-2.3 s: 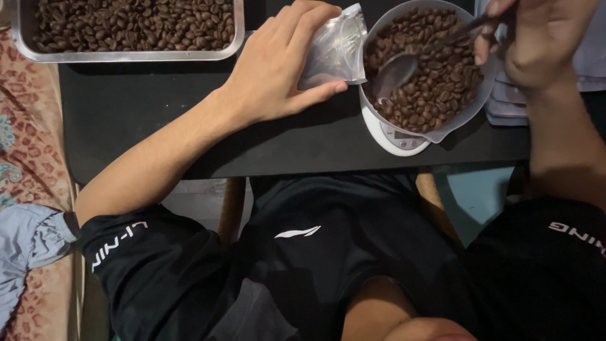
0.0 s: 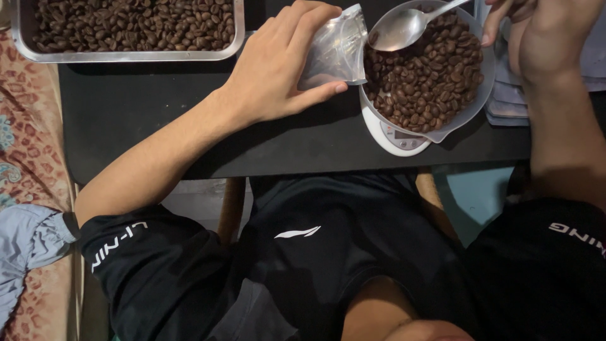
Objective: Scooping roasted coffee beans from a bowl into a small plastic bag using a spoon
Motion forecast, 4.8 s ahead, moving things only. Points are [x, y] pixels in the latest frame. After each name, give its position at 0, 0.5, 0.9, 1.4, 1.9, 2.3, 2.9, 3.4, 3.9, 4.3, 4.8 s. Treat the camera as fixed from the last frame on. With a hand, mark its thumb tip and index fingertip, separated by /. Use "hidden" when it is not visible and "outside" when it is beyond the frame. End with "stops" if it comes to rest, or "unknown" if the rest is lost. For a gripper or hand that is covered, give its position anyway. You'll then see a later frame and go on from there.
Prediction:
metal spoon: hidden [402, 26] [424, 10] [425, 40] [425, 37] [431, 38] [437, 26] [390, 31] [409, 32] [421, 33] [424, 27]

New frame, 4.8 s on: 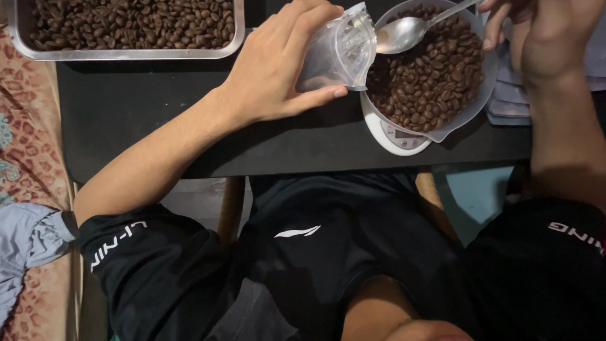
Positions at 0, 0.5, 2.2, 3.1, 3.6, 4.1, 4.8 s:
metal spoon: [425, 26] [445, 19] [438, 14] [425, 13] [421, 13] [450, 13] [444, 7]
small silvery plastic zip bag: [340, 49] [340, 50] [340, 35] [338, 43] [340, 43] [337, 45] [340, 40]
left hand: [348, 89]/[336, 11] [348, 89]/[336, 12] [343, 68]/outside [341, 78]/[325, 3] [344, 78]/outside [344, 85]/[334, 6] [347, 80]/[337, 0]
right hand: outside outside outside [520, 11]/[513, 1] outside outside outside

